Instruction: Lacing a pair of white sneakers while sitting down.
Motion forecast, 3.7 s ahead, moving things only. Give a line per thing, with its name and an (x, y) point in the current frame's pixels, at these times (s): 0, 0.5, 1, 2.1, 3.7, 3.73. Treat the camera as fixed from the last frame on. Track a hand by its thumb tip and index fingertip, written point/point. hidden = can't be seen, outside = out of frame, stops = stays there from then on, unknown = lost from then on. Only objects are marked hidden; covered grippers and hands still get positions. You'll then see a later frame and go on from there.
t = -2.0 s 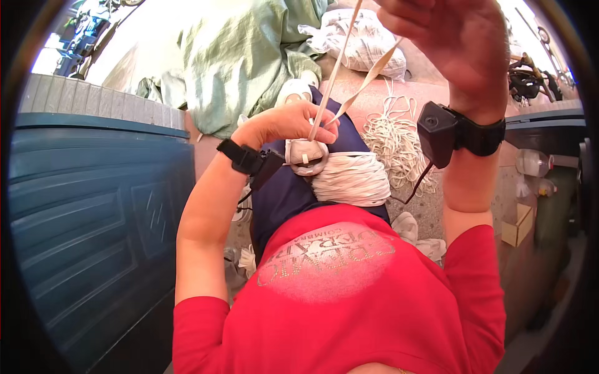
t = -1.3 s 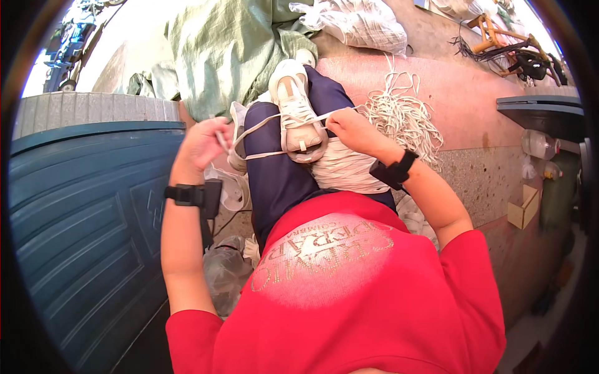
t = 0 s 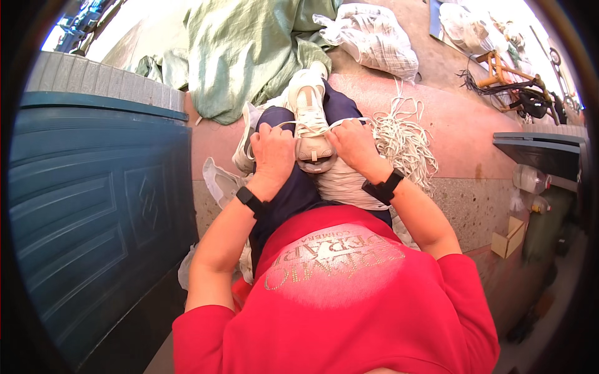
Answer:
white flat shoelace: (312, 128) (320, 128) (319, 107) (322, 133) (340, 100) (344, 100)
left hand: (294, 141)/(289, 139) (312, 135)/(308, 130) (326, 96)/(320, 87) (291, 134)/(287, 129) (338, 149)/(343, 138) (336, 147)/(341, 137)
right hand: (332, 137)/(338, 137) (334, 135)/(334, 134) (332, 140)/(331, 138) (373, 111)/(372, 112) (417, 43)/(428, 79) (423, 48)/(430, 78)

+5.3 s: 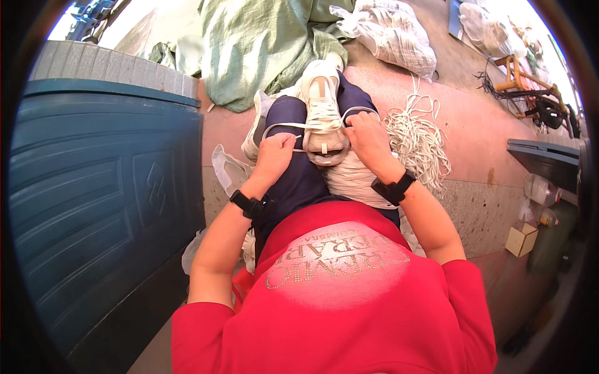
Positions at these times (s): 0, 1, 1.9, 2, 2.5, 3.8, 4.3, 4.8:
white sneaker: (256, 128) (256, 128) (256, 128) (256, 128) (256, 128) (241, 131) (241, 120) (322, 125)
white flat shoelace: (321, 124) (320, 129) (323, 127) (319, 109) (321, 110) (330, 120) (330, 120) hidden
left hand: (293, 138)/(292, 135) (302, 146)/(300, 143) (327, 136)/(324, 134) (319, 110)/(320, 107) (320, 93)/(319, 92) (230, 150)/(231, 145) (239, 152)/(244, 151) (304, 145)/(298, 136)
right hand: (346, 131)/(348, 127) (341, 138)/(343, 134) (339, 136)/(341, 133) (330, 112)/(331, 109) (322, 94)/(324, 94) (244, 142)/(260, 132) (258, 132)/(265, 119) (355, 119)/(355, 114)

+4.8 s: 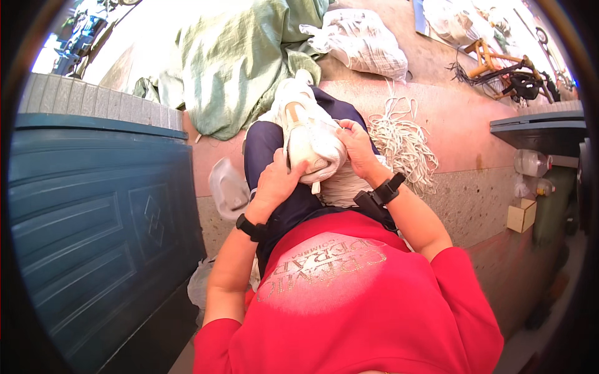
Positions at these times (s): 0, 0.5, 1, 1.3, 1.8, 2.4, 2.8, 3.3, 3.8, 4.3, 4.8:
white sneaker: (309, 138) (305, 135) (321, 126) (313, 126) (305, 124) (305, 123) (308, 134) (312, 122) (309, 97) stops
white flat shoelace: hidden hidden hidden hidden hidden hidden (331, 142) (455, 77) (341, 133) (342, 108) (492, 37)
left hand: (294, 160)/(287, 152) (279, 156)/(275, 149) (284, 151)/(280, 145) (285, 153)/(277, 149) (291, 151)/(285, 156) (287, 153)/(279, 160) (293, 160)/(284, 164) (299, 159)/(292, 157) (318, 139)/(316, 133) (330, 134)/(327, 130) unknown
right hand: (339, 129)/(338, 124) (336, 129)/(321, 137) (335, 129)/(336, 125) (315, 155)/(325, 139) (317, 147)/(322, 134) (319, 149)/(319, 137) (335, 142)/(342, 139) outside/(465, 3) (314, 154)/(319, 159) (356, 62)/(344, 64) (456, 48)/(447, 48)

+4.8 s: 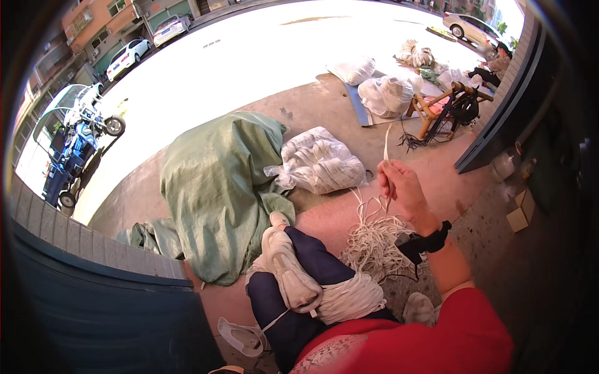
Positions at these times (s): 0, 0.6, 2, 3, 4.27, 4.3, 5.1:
white flat shoelace: (387, 187) (319, 269) (329, 265) (287, 272) stops
left hand: outside outside (307, 280)/(311, 286) (286, 279)/(279, 272) (291, 276)/(286, 276) (292, 276)/(285, 276) (125, 359)/(125, 363)
right hand: (384, 164)/(377, 168) (296, 269)/(297, 276) (298, 276)/(296, 284) (293, 268)/(297, 267) (294, 270)/(289, 268) (294, 269)/(289, 267) (402, 240)/(400, 236)

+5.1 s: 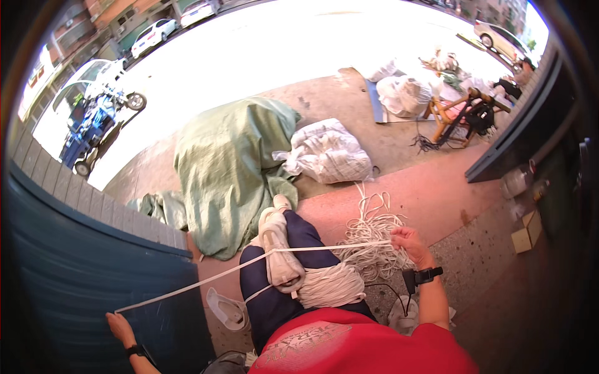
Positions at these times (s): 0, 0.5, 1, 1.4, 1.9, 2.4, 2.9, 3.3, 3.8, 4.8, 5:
white flat shoelace: (275, 251) (284, 247) (244, 264) (276, 251) (285, 245) (283, 247) stops
right hand: (392, 238)/(390, 234) (486, 203)/(483, 202) (529, 166)/(523, 152) (298, 260)/(297, 259) (295, 243)/(295, 242) (292, 244)/(291, 241) (291, 253)/(293, 249) (291, 248)/(293, 245) (288, 249)/(291, 246) stops

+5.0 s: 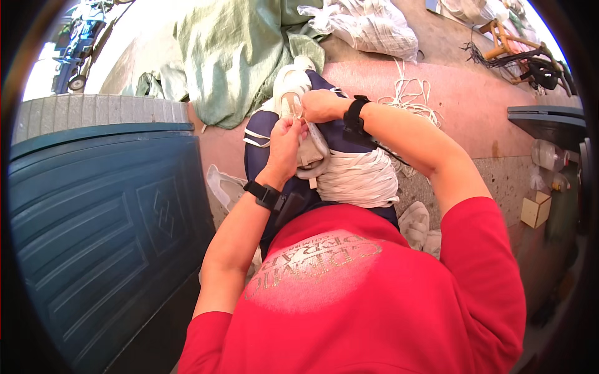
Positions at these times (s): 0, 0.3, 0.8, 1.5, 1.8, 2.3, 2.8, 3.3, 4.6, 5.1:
white flat shoelace: (298, 118) (297, 116) (298, 115) (298, 118) (301, 115) (296, 117) (280, 139) (281, 139) (288, 130) (292, 132)
left hand: (300, 119)/(303, 120) (288, 116)/(292, 117) (301, 117)/(307, 118) (303, 120)/(308, 121) (303, 118)/(307, 119) (303, 120)/(306, 120) (308, 124)/(311, 126) (310, 125)/(313, 128) (311, 129)/(317, 127) (319, 132)/(326, 134)
right hand: (305, 117)/(313, 115) (311, 114)/(316, 113) (310, 119)/(312, 116) (312, 117)/(315, 115) (308, 113)/(317, 117) (311, 116)/(313, 113) (314, 120)/(318, 116) (313, 114)/(322, 117) (313, 118)/(313, 114) (318, 121)/(323, 116)

